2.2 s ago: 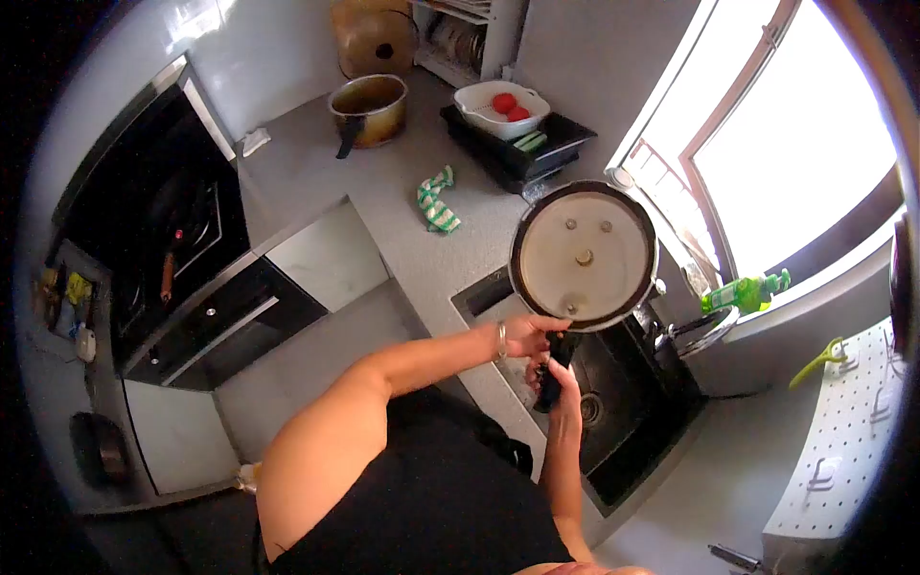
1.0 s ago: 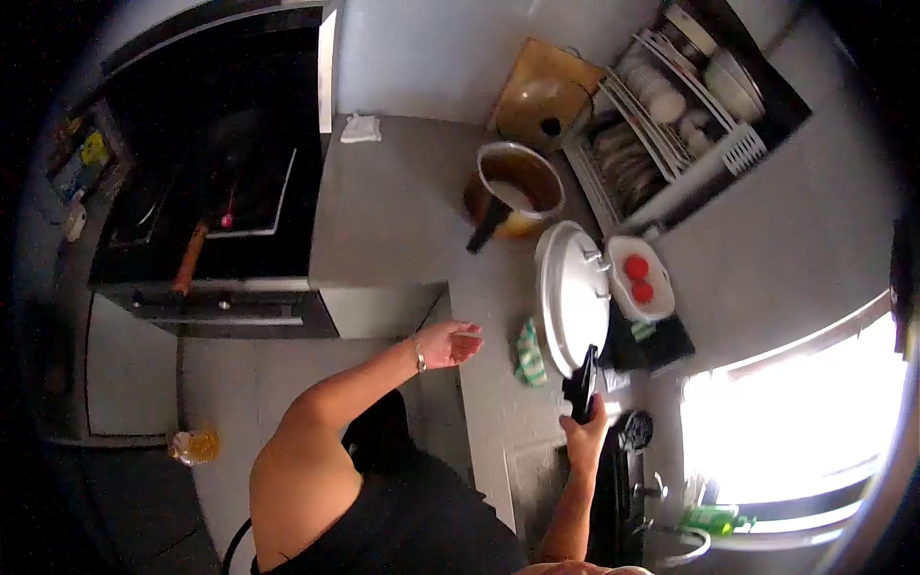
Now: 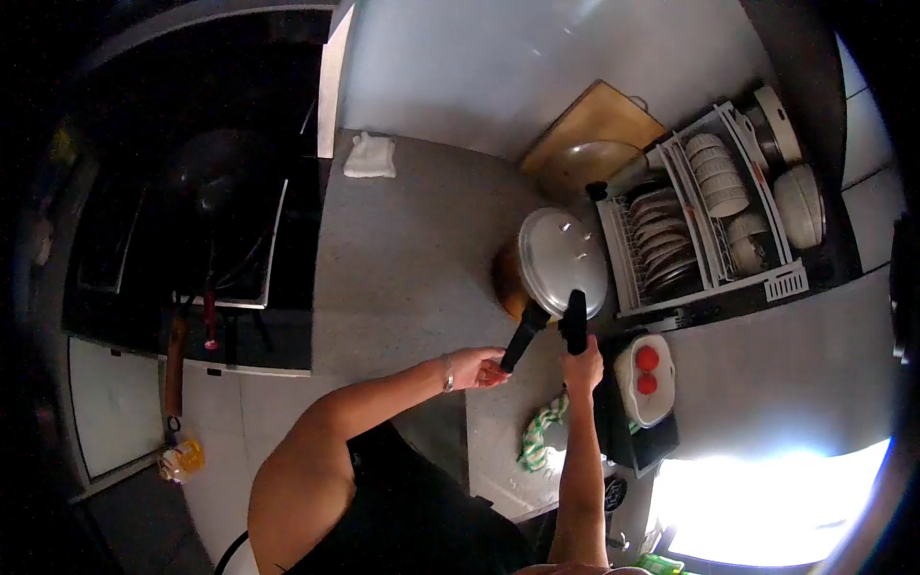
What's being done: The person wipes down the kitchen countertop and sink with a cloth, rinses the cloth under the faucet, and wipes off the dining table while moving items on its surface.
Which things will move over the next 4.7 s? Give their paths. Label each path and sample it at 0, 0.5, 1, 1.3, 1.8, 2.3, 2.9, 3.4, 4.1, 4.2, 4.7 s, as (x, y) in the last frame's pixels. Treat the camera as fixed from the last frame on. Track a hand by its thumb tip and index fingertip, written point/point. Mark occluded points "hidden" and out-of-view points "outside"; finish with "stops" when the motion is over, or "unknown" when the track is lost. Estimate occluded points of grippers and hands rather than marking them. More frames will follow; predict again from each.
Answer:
silver pressure cooker lid with black handle: (562, 263) (562, 272) (558, 273) (557, 269) (557, 269) (559, 283) (398, 531) (151, 566) hidden hidden hidden
brown-stained pressure cooker pot: (529, 273) (530, 279) (528, 280) (529, 274) (529, 274) (533, 293) (398, 530) (169, 565) hidden hidden hidden
small pressure valve weight: hidden hidden hidden (598, 301) (582, 262) (582, 270) (393, 549) hidden hidden hidden hidden
left hand: (503, 353)/(507, 362) (503, 357)/(501, 361) (509, 375)/(508, 374) (516, 339)/(509, 332) (547, 357)/(525, 308) (519, 354)/(518, 328) outside/(372, 551) outside unknown
right hand: (568, 356)/(588, 340) (553, 360)/(572, 356) (531, 372)/(552, 352) (593, 307)/(603, 289) (577, 268)/(583, 252) (578, 451)/(573, 453) (501, 478)/(495, 476) (325, 490)/(328, 491) (253, 421)/(260, 427) (249, 416)/(256, 422) (237, 432)/(234, 441)

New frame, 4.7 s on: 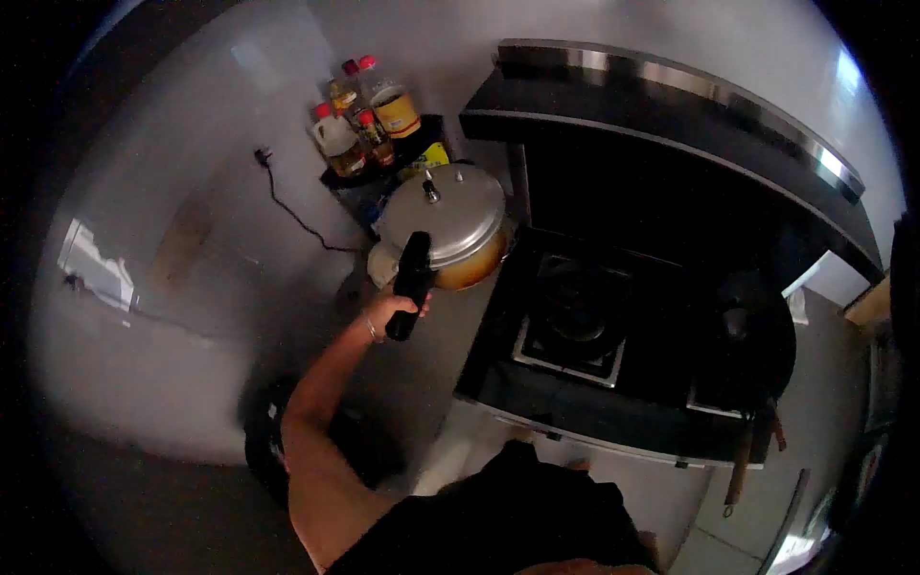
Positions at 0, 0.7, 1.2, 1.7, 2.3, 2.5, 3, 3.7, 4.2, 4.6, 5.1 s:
silver pressure cooker lid with black handle: (441, 216) (456, 201) (458, 198) stops
brown-stained pressure cooker pot: (457, 246) (464, 225) stops
green and white striped cloth: (823, 508) (823, 508) (823, 508) (823, 508) (823, 508) (823, 508) (827, 503) (791, 443) (815, 424) (800, 551) (829, 443)
small pressure valve weight: (430, 190) (446, 178) hidden hidden hidden hidden hidden hidden hidden hidden hidden
left hand: (414, 308)/(425, 281) (420, 275)/(432, 254) (399, 255)/(399, 242) (586, 415)/(613, 386) outside outside (779, 544)/(780, 539) (770, 532)/(770, 523) (762, 512)/(760, 505) (786, 497)/(784, 491) (784, 496)/(781, 491)
right hand: (651, 519)/(637, 527) (649, 509)/(643, 516) (626, 518)/(622, 522) (621, 559)/(618, 559) outside outside (821, 518)/(825, 518) (815, 443)/(816, 436) (822, 428)/(830, 418) unknown

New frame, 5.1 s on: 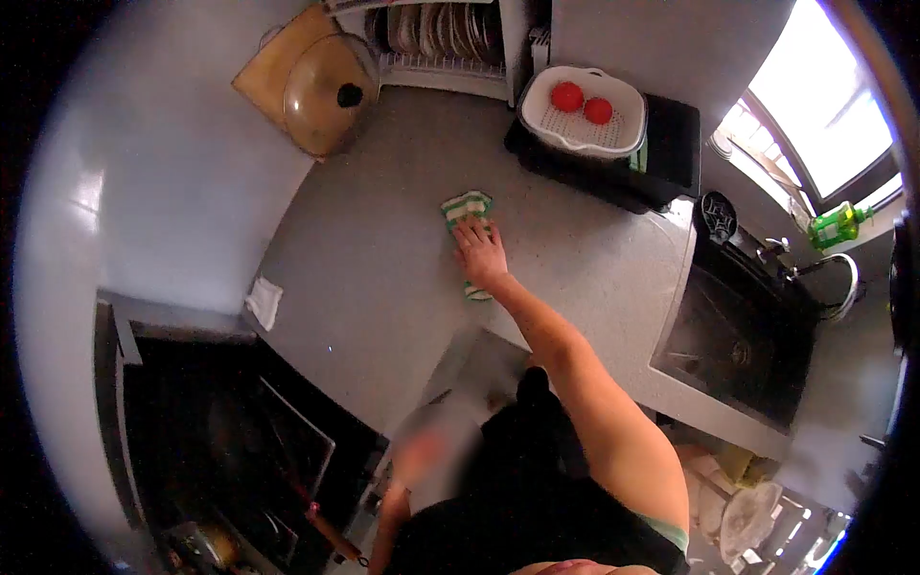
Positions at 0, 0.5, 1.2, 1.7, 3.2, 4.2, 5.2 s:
green and white striped cloth: (470, 234) (630, 246) (665, 293) (587, 319) (743, 342) (753, 325) (772, 334)
chrome faucet lever: hidden (789, 278) (789, 278) (789, 278) (799, 291) (801, 298) (788, 294)
left hand: (435, 444)/(436, 431) (478, 424)/(477, 412) (517, 426)/(520, 411) (518, 491)/(524, 478) (766, 337)/(758, 342) (780, 333)/(781, 327) (791, 339)/(789, 339)
right hand: (471, 246)/(468, 224) (622, 234)/(637, 218) (665, 298)/(685, 288) (583, 359)/(596, 339) (803, 318)/(803, 310) (783, 328)/(779, 320) (790, 305)/(785, 304)

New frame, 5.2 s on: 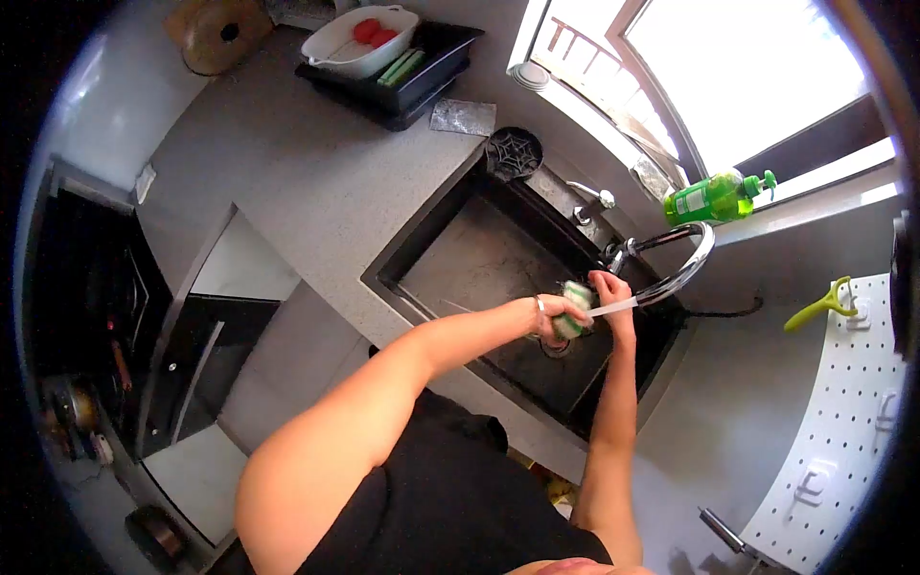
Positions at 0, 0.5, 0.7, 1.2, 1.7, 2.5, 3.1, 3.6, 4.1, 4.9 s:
green and white striped cloth: (574, 310) (569, 303) (560, 321) (538, 317) (526, 320) (451, 267) (354, 290) (285, 304) (226, 218) (383, 316)
left hand: (587, 317)/(588, 320) (579, 297)/(592, 294) (573, 311)/(575, 316) (541, 333)/(538, 328) (512, 319)/(507, 303) (439, 230)/(458, 231) (323, 269)/(349, 272) (271, 303)/(277, 283) (219, 338)/(223, 332) (253, 322)/(260, 317)
right hand: (597, 274)/(594, 273) (578, 294)/(567, 266) (576, 296)/(579, 264) (559, 276)/(535, 280) (555, 301)/(535, 298) (493, 333)/(490, 313) (384, 304)/(376, 300) (285, 259)/(284, 263) (224, 206)/(218, 182) (380, 330)/(388, 294)

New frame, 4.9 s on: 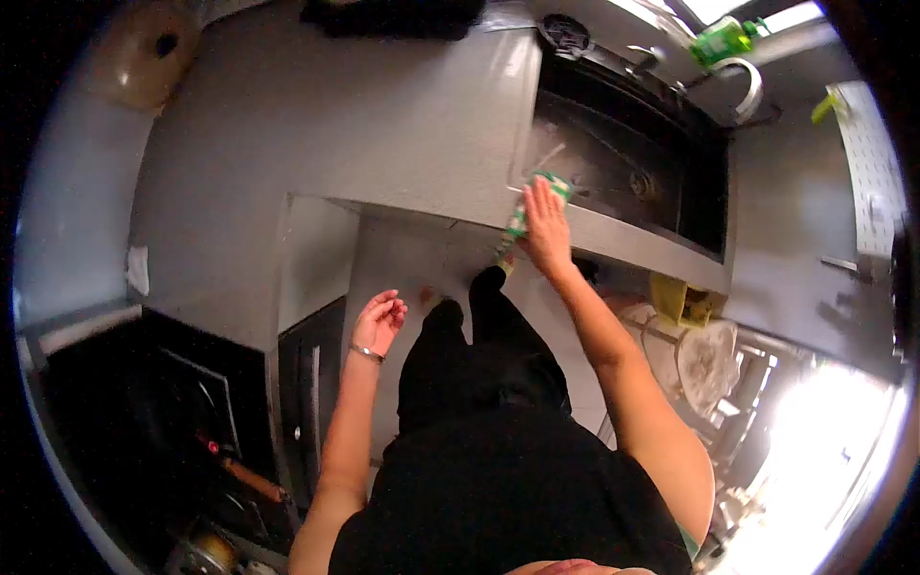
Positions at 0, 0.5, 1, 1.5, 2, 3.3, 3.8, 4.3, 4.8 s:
green and white striped cloth: (533, 210) (639, 229) (608, 69) (599, 36) (649, 68) (727, 136) (731, 245) (661, 220) (629, 240)
left hand: (390, 302)/(394, 292) (415, 297)/(422, 290) (475, 136)/(468, 112) (479, 132)/(474, 106) unknown
right hand: (533, 228)/(532, 185) (636, 245)/(648, 224) (613, 86)/(619, 76) (597, 54)/(597, 44) (640, 78)/(646, 66) (727, 148)/(726, 138) (727, 257)/(732, 241) (650, 236)/(663, 222) (616, 261)/(634, 245)

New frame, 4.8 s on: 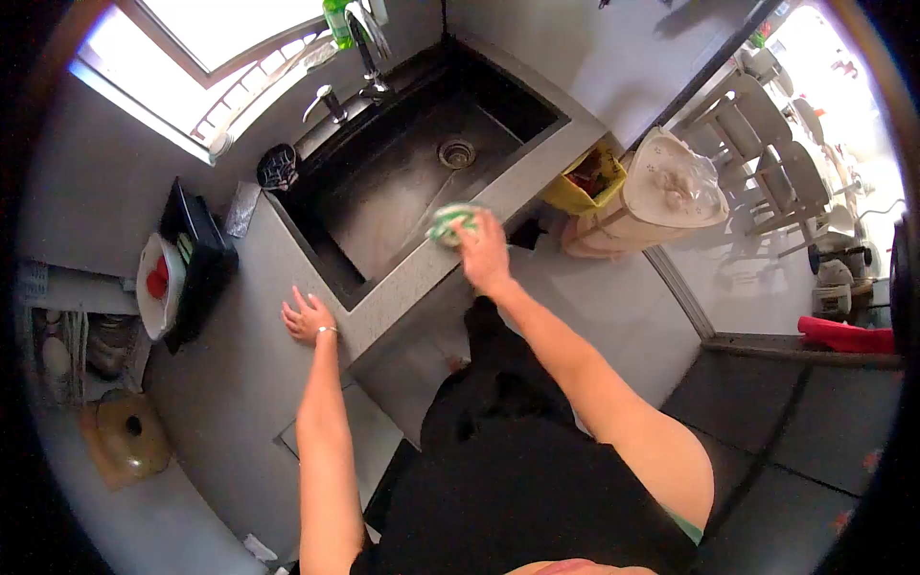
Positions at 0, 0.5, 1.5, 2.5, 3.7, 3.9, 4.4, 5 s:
green and white striped cloth: (453, 224) (558, 130) (409, 154) (398, 113) (405, 130) (425, 137) (405, 133) (390, 150)
left hand: (310, 298)/(293, 288) (312, 301)/(294, 290) (414, 143)/(417, 146) (396, 119)/(391, 117) (407, 119)/(416, 116) (432, 128)/(431, 131) (400, 120)/(415, 125) (402, 135)/(406, 146)
right hand: (466, 246)/(459, 223) (556, 146)/(565, 130) (377, 99)/(367, 88) (395, 109)/(390, 113) (397, 109)/(383, 116) (394, 125)/(384, 127) (366, 96)/(369, 104) (362, 133)/(342, 137)

